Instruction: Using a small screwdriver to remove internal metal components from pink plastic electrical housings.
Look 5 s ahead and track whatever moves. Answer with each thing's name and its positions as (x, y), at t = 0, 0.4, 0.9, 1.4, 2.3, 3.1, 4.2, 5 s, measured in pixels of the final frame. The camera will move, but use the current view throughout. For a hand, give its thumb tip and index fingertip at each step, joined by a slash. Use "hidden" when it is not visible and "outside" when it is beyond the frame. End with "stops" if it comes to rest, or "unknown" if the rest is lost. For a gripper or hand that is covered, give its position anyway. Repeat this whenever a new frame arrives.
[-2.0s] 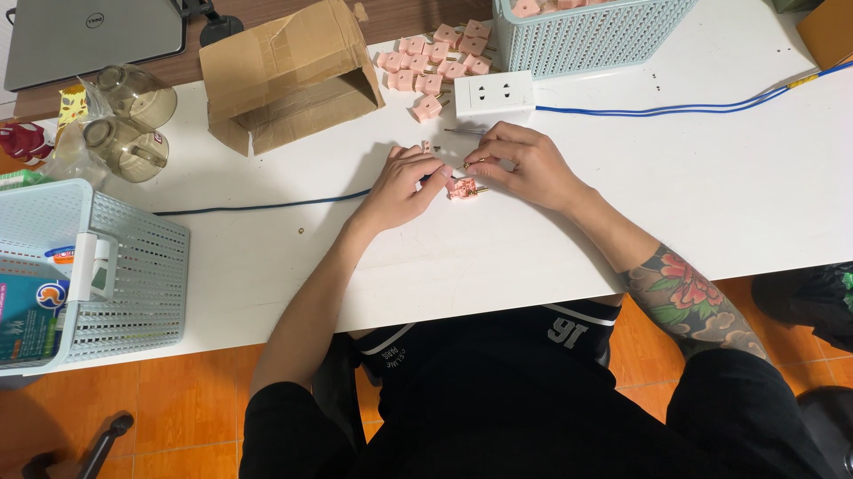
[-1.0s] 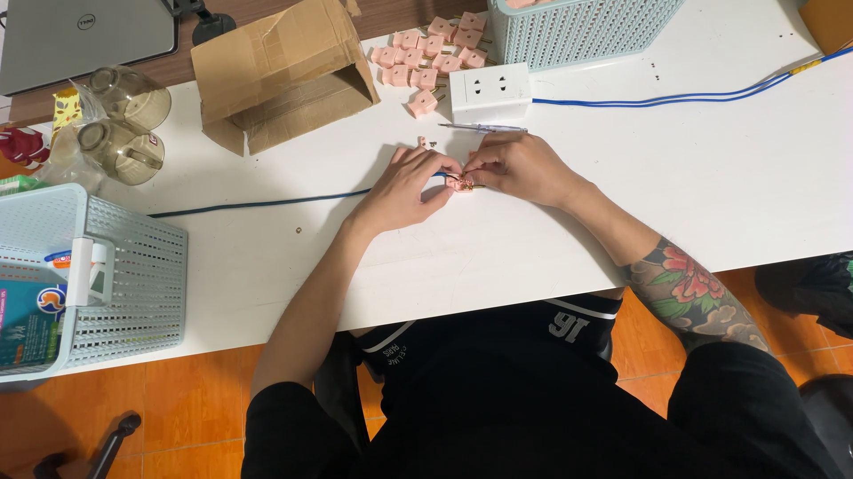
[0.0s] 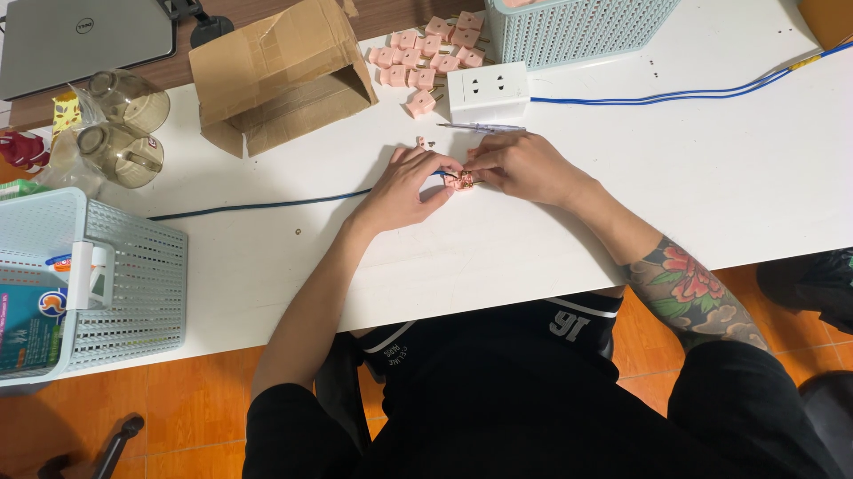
small clear-handled screwdriver: (482, 126) (482, 126) (486, 127) (503, 102) (477, 139) (463, 147) stops
right hand: (471, 177)/(469, 172) (472, 174)/(471, 170) (513, 134)/(515, 122) (509, 101)/(509, 81) (487, 136)/(473, 102) (461, 148)/(452, 113) (460, 145)/(455, 117) (461, 146)/(458, 119)

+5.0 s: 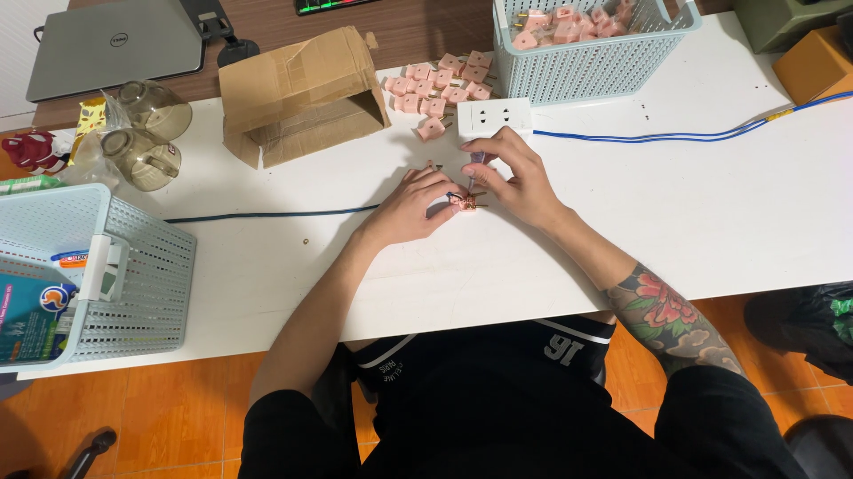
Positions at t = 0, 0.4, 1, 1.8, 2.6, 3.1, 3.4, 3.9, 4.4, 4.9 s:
small clear-handled screwdriver: (475, 169) (476, 169) (479, 166) (483, 165) (494, 153) (505, 143) (493, 155) (485, 155) stops
right hand: (469, 169)/(467, 145) (469, 166)/(466, 143) (468, 169)/(466, 138) (475, 163)/(466, 137) (486, 152)/(497, 129) (513, 145)/(511, 146) (509, 161)/(506, 156) (477, 205)/(482, 195) (479, 207)/(482, 201) (478, 209)/(480, 202)

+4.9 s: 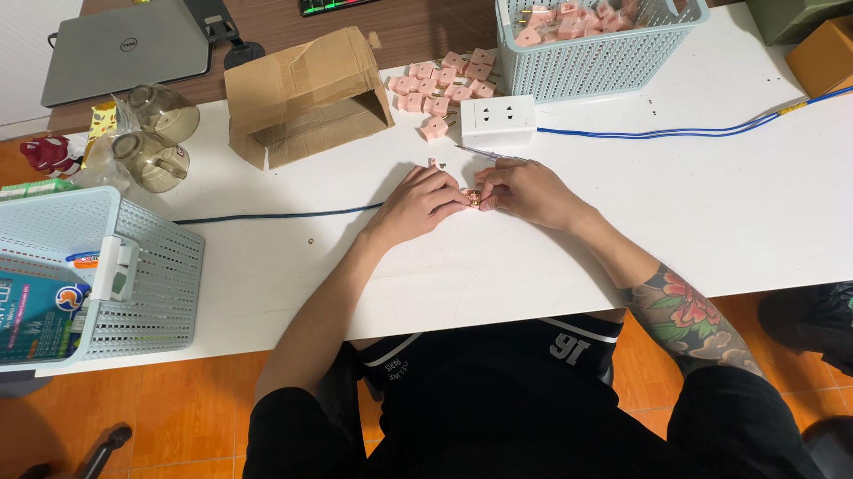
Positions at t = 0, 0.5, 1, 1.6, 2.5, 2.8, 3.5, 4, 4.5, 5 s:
right hand: (481, 207)/(482, 200) (476, 200)/(476, 193) (476, 195)/(474, 190) (472, 192)/(472, 184) (481, 201)/(479, 194) (478, 202)/(477, 194) (480, 199)/(478, 194) (481, 204)/(481, 201) (483, 202)/(480, 204) (511, 164)/(510, 153)

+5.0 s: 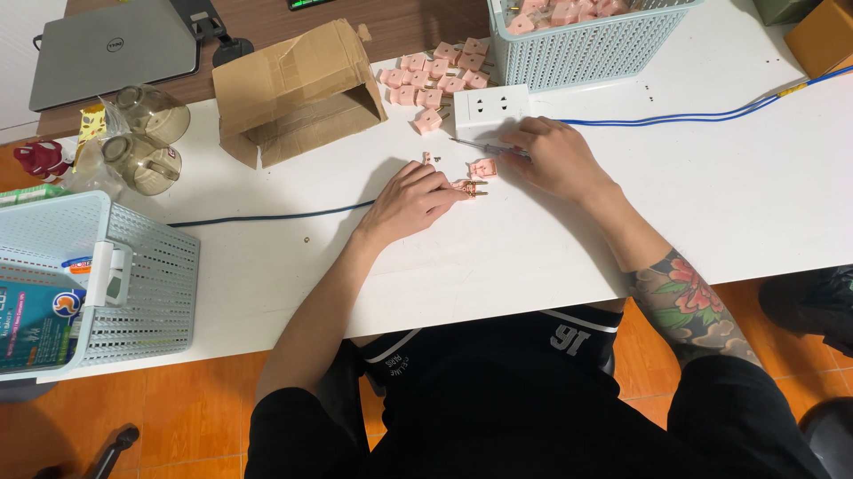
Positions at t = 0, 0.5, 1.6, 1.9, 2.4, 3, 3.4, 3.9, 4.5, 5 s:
small clear-handled screwdriver: (489, 148) (500, 129) (475, 160) (474, 161) (475, 163) (473, 170) (472, 170) (465, 176) stops
right hand: (507, 156)/(506, 145) (502, 141)/(504, 119) (476, 166)/(469, 132) (477, 169)/(471, 135) (475, 171)/(473, 138) (469, 176)/(462, 149) (468, 171)/(463, 148) (467, 170)/(457, 152) (472, 166)/(454, 144) (465, 172)/(461, 150)

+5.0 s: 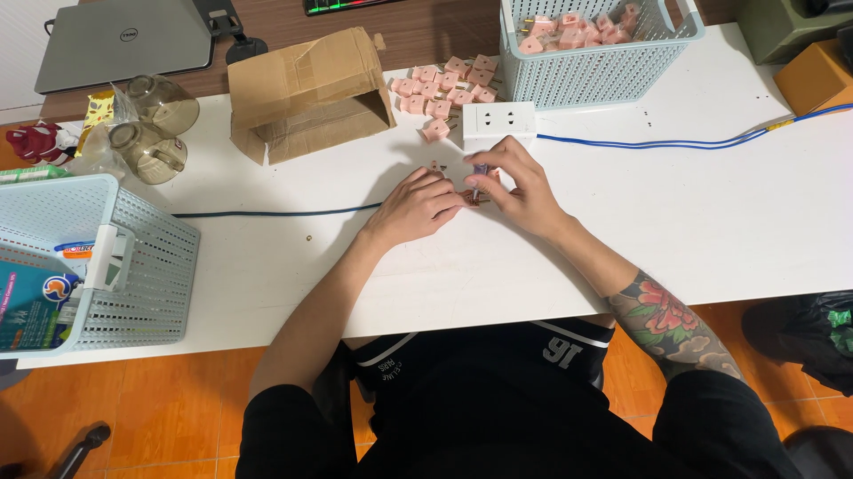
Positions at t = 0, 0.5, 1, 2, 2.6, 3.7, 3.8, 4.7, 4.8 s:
small clear-handled screwdriver: (478, 178) (478, 179) (479, 176) (478, 177) (478, 178) (495, 164) stops
small pink clamp piece: (435, 165) (435, 165) (435, 165) (435, 165) (435, 165) (435, 165) (435, 165) (474, 198) (475, 199)
left hand: (461, 200)/(457, 207) (459, 200)/(454, 206) (460, 200)/(456, 206) (459, 200)/(454, 207) (460, 198)/(455, 207) (435, 179)/(431, 157) (429, 177)/(430, 159) (472, 206)/(472, 190) (472, 206)/(470, 189)
right hand: (472, 178)/(470, 157) (475, 174)/(463, 152) (474, 176)/(475, 151) (481, 171)/(468, 151) (478, 173)/(467, 155) (504, 153)/(500, 130) stops

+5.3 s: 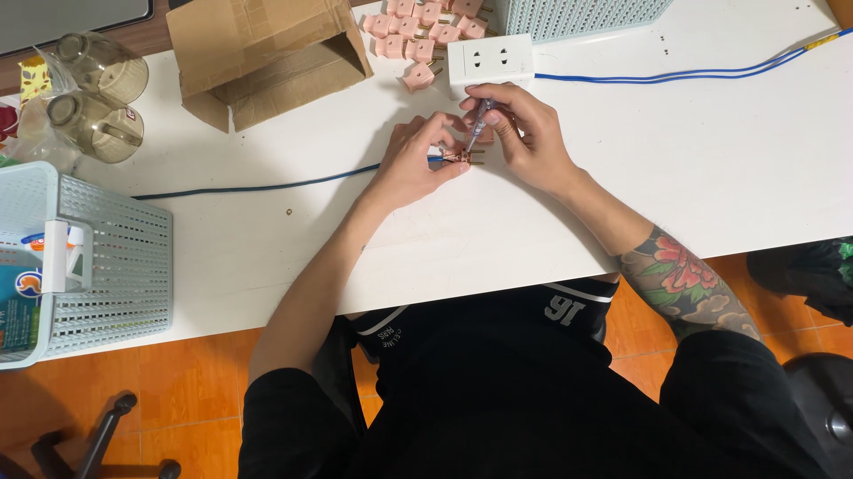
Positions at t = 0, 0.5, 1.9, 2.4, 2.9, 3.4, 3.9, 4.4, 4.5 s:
small clear-handled screwdriver: (478, 125) (479, 126) (469, 131) (515, 117) (504, 125) (489, 136) stops
pink plug cover: (482, 134) (482, 134) hidden (476, 134) (474, 135) (448, 138) (462, 142) (463, 130) (461, 133)
left hand: (466, 167)/(457, 137) (467, 168)/(455, 140) (466, 171)/(460, 143) (453, 178)/(452, 139) (447, 160)/(450, 135) (442, 140)/(447, 139) (443, 181)/(434, 141) (440, 163)/(435, 138) (439, 158)/(435, 133)
right hand: (490, 112)/(471, 94) (493, 113)/(467, 97) (470, 128)/(467, 99) (492, 123)/(492, 98) (483, 134)/(489, 125) (458, 154)/(459, 134) (461, 155)/(470, 133) (460, 148)/(469, 122) (464, 152)/(467, 124)

